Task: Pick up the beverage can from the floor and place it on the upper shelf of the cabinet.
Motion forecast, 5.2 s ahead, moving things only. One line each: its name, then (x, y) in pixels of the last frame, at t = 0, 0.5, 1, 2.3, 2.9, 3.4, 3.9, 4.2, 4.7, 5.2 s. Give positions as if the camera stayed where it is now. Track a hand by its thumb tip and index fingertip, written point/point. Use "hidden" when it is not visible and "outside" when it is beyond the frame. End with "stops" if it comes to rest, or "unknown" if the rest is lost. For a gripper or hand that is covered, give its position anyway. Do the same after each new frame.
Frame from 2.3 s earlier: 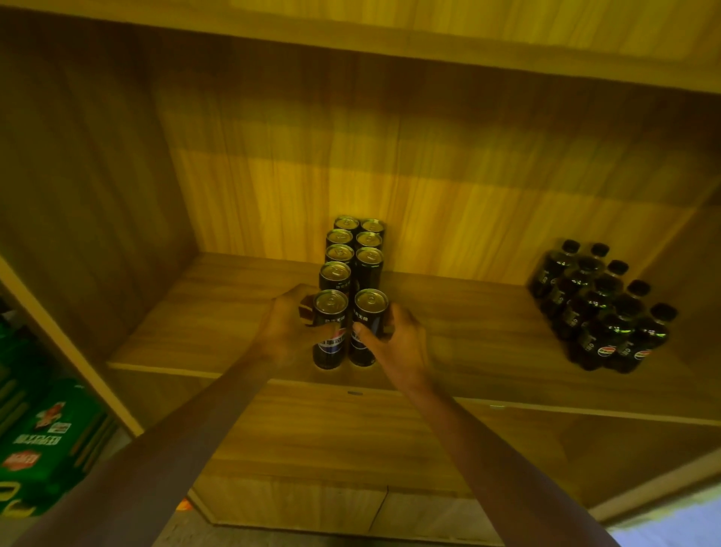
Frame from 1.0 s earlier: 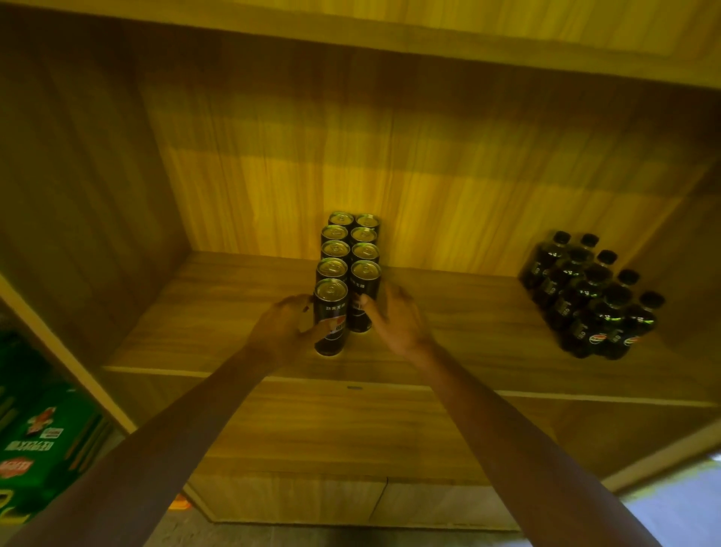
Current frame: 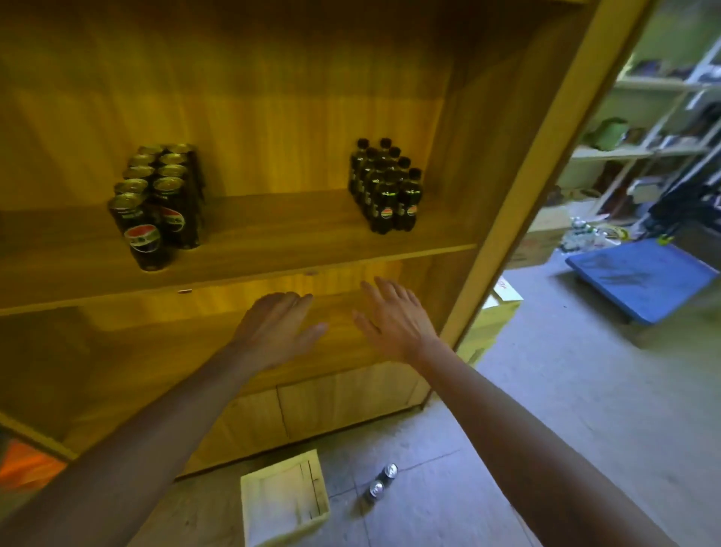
black Pepsi can: (374, 493) (374, 493) (374, 493) (379, 495) (376, 482) (337, 410) (237, 350) (187, 310) (153, 276) (123, 247)
black Pepsi can: (389, 474) (389, 474) (389, 474) (393, 480) (396, 475) (375, 403) (301, 339) (248, 304) (179, 254) (174, 250)
left hand: (329, 326)/(308, 301) (438, 382)/(410, 352) (405, 463)/(385, 448) (389, 503)/(375, 496) (387, 488)/(375, 479) (353, 416)/(333, 403) (258, 343)/(231, 329) (204, 302)/(182, 291) unknown
right hand: (354, 312)/(366, 282) (451, 371)/(454, 339) (428, 445)/(430, 420) (392, 487)/(397, 471) (394, 482)/(400, 465) (373, 413)/(381, 385) (293, 341)/(306, 310) (235, 299)/(249, 269) (158, 247)/(178, 226) (154, 241)/(177, 217)

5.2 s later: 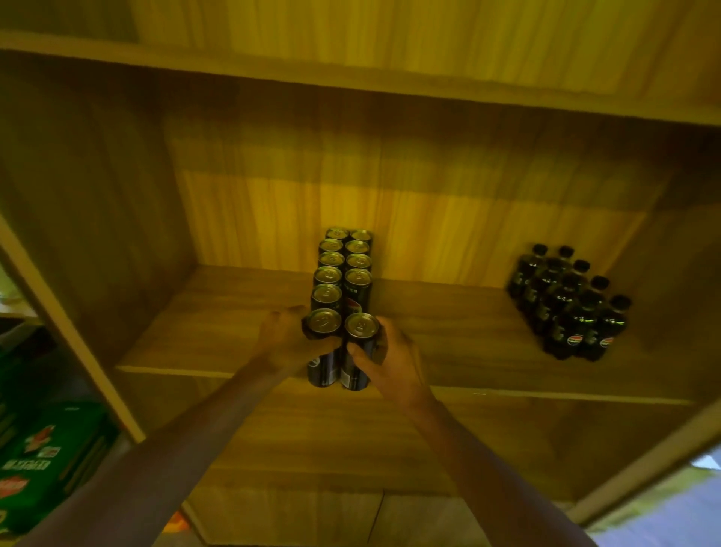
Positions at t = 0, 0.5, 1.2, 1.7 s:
black Pepsi can: (358, 351) (357, 341) (356, 318) (355, 320)
right hand: (351, 344)/(369, 318) (348, 340)/(362, 315) (346, 319)/(361, 296) (344, 318)/(360, 295)

